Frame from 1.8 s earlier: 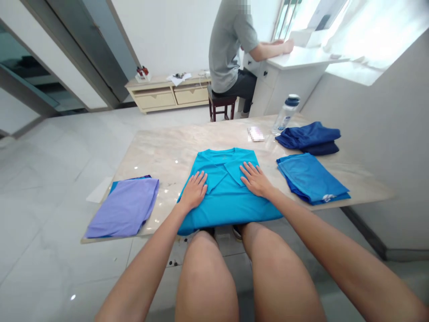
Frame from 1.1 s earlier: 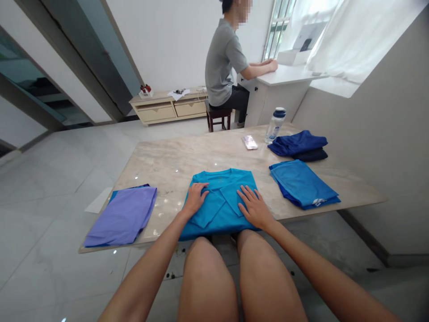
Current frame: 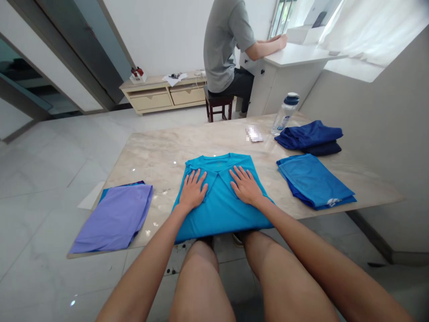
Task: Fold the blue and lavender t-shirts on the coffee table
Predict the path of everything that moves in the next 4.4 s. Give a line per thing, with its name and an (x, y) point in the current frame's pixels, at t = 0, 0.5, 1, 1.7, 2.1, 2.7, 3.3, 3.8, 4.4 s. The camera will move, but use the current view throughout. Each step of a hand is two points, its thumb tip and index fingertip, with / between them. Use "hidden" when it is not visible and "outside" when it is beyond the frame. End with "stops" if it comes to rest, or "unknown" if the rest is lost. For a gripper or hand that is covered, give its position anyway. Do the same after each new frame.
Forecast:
turquoise t-shirt with white print: (221, 197) (219, 189) (218, 192) (218, 192) (218, 192) (218, 201) (212, 186) (214, 199) (223, 224)
left hand: (207, 183)/(206, 172) (202, 154)/(200, 146) (200, 163)/(198, 153) (180, 234)/(185, 221) (178, 187)/(175, 188) (186, 161)/(182, 162) (168, 163)/(161, 165) (163, 217)/(164, 216) outside
right hand: (231, 182)/(229, 170) (223, 152)/(221, 144) (228, 154)/(222, 145) (266, 222)/(253, 215) (258, 172)/(257, 171) (237, 154)/(240, 151) (255, 151)/(256, 149) (273, 215)/(268, 219) outside

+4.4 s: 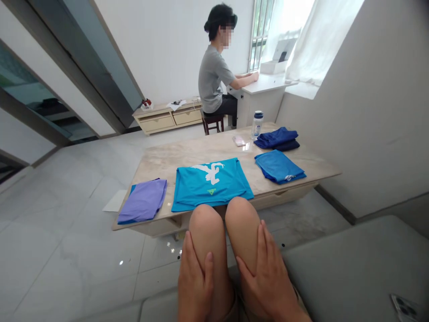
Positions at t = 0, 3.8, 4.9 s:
turquoise t-shirt with white print: (211, 184) (196, 189) (195, 189)
left hand: (204, 251)/(189, 231) (194, 188)/(193, 190) (176, 187)/(176, 181)
right hand: (241, 249)/(259, 222) (201, 158)/(204, 162) (209, 178)/(208, 178)

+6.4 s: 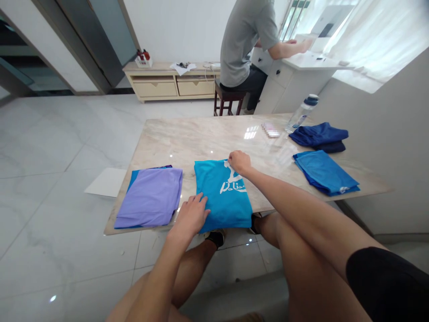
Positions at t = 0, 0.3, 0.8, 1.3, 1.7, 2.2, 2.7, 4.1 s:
turquoise t-shirt with white print: (223, 194) (222, 194) (221, 194) (221, 193) (214, 168) (209, 174) (225, 193) (244, 183)
left hand: (207, 210)/(207, 199) (201, 199)/(200, 190) (214, 189)/(207, 189) (211, 182)/(203, 188) (190, 168)/(186, 169) (181, 168)/(175, 176) (181, 183)/(177, 182) (202, 191)/(198, 197)
right hand: (229, 158)/(229, 159) (236, 165)/(238, 165) (232, 188)/(242, 187) (235, 177)/(240, 180) (239, 152)/(240, 146) (235, 157)/(234, 153) (242, 165)/(243, 163) (258, 171)/(257, 168)

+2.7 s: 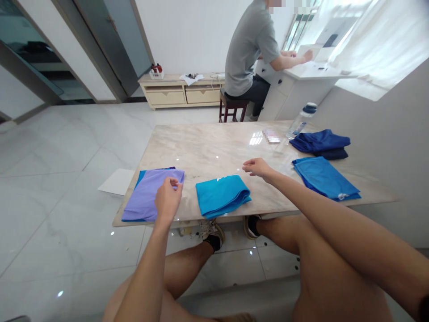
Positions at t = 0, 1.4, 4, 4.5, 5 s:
turquoise t-shirt with white print: (223, 195) (244, 186) (304, 173) stops
lavender t-shirt with colorful print: (147, 195) (147, 195) (147, 195) (161, 187) (128, 179)
left hand: (182, 183)/(179, 182) (200, 191)/(196, 196) (251, 269)/(254, 250) (169, 204)/(167, 201) (95, 142)/(98, 141)
right hand: (240, 169)/(241, 167) (253, 174)/(252, 171) unknown

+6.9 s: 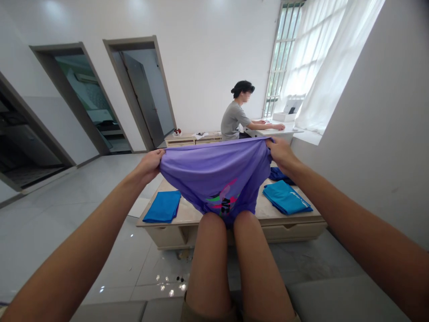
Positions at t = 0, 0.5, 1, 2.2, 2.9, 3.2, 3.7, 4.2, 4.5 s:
lavender t-shirt with colorful print: (217, 177) (225, 174) (245, 180) (226, 202) (230, 195) (222, 178) (219, 168) (218, 179) (216, 184)
left hand: (168, 147)/(168, 151) (174, 147)/(167, 151) (215, 165)/(216, 170) (218, 194)/(221, 194) (223, 182)/(222, 185) (199, 151)/(195, 154) (164, 113)/(159, 117) (166, 138)/(166, 140) (166, 144)/(165, 148)

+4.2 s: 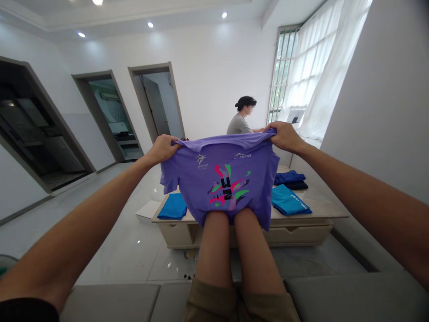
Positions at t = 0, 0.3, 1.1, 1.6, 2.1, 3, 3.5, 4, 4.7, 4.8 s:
lavender t-shirt with colorful print: (222, 177) (220, 180) (232, 202) (231, 209) (229, 208) (227, 198) (227, 204) stops
left hand: (184, 145)/(183, 147) (184, 149)/(183, 152) (190, 198)/(190, 204) (211, 200)/(211, 198) (211, 196)/(209, 191) (214, 200)/(212, 195) (215, 204)/(213, 205) (212, 200)/(211, 195) (209, 195)/(203, 191) (208, 199)/(202, 195)
right hand: (265, 137)/(262, 134) (268, 138)/(270, 142) (282, 188)/(281, 191) (250, 199)/(247, 195) (244, 194)/(246, 189) (241, 199)/(240, 193) (245, 200)/(246, 202) (241, 200)/(243, 195) stops

